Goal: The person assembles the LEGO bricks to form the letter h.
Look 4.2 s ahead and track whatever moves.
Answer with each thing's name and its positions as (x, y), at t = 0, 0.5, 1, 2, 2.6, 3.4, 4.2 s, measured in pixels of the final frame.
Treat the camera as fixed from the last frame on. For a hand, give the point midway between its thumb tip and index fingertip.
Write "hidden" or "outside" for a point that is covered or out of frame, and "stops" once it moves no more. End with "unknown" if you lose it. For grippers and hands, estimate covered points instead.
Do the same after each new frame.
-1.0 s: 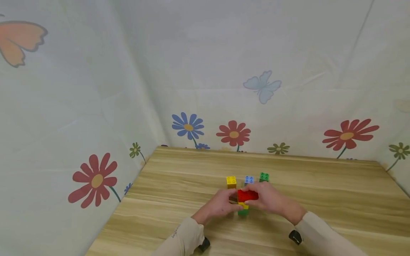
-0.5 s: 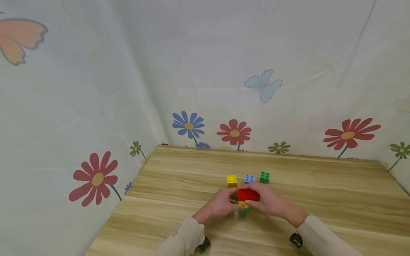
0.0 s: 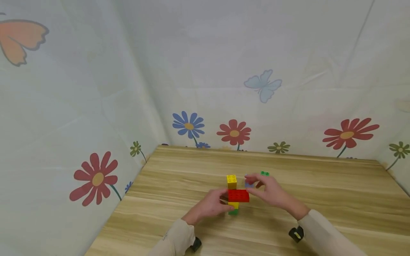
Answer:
long red brick: (238, 196) (229, 195) (227, 194) (227, 194) (232, 194) (239, 193) (242, 193)
yellow and green brick stack: (234, 208) (225, 207) (223, 207) (223, 209) (227, 209) (234, 208) (236, 208)
yellow and blue brick stack: (232, 183) (232, 183) (232, 181) (240, 194) (250, 202) stops
left hand: (231, 200) (221, 199) (220, 198) (226, 193) (232, 194) (240, 192) (243, 192)
right hand: (240, 182) (233, 177) (227, 179) (234, 190) (243, 199) stops

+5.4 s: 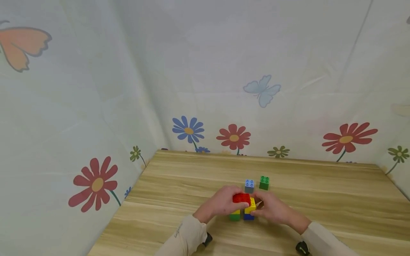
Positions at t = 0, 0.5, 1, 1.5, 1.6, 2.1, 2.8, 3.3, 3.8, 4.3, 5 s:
left hand: (243, 200) (242, 200) (241, 199) (232, 200) stops
right hand: (243, 205) (243, 205) (243, 205) (243, 205) (243, 205) (243, 204) (245, 205) (248, 203) (255, 197) (260, 190) (262, 185)

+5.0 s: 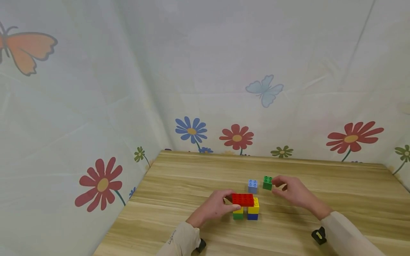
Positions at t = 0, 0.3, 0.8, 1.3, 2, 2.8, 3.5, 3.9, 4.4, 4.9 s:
green square brick: (267, 183) (267, 183) (268, 182) (269, 185) (264, 182) (249, 193) (247, 193) (246, 192) (244, 193) (242, 194)
right hand: (266, 185) (265, 180) (261, 179) (262, 182) (257, 180) (242, 190) (240, 191) (239, 190) (238, 190) (236, 191)

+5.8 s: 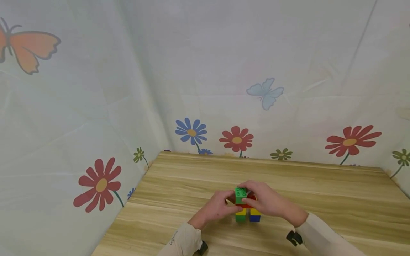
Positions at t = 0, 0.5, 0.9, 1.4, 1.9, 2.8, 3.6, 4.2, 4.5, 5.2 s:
light blue square brick: (252, 188) (252, 188) (252, 188) (252, 188) (252, 188) (252, 188) (252, 188) (252, 188) (255, 189) (262, 182)
right hand: (234, 193) (235, 194) (235, 194) (235, 194) (235, 194) (236, 194) (249, 183) (246, 186) (248, 187) (254, 179)

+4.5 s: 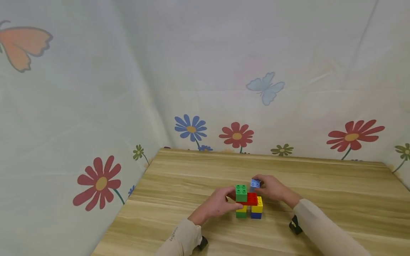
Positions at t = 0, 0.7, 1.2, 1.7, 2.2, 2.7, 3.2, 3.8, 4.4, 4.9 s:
light blue square brick: (255, 185) (262, 178) (259, 177) (249, 180) (244, 184) (243, 185) stops
right hand: (248, 183) (254, 176) (251, 174) (241, 177) (236, 181) (235, 182) stops

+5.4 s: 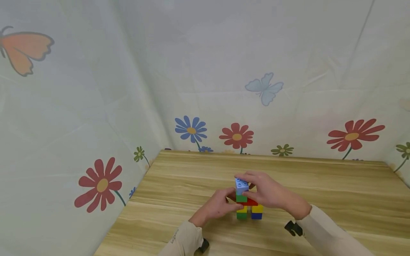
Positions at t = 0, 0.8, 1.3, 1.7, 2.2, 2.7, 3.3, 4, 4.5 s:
light blue square brick: (242, 187) (243, 185) (243, 185) (242, 186) (242, 186) (242, 186) (243, 186) (245, 186) (245, 179)
right hand: (233, 185) (235, 183) (235, 183) (234, 184) (234, 184) (233, 184) (240, 184) (249, 199) (250, 195)

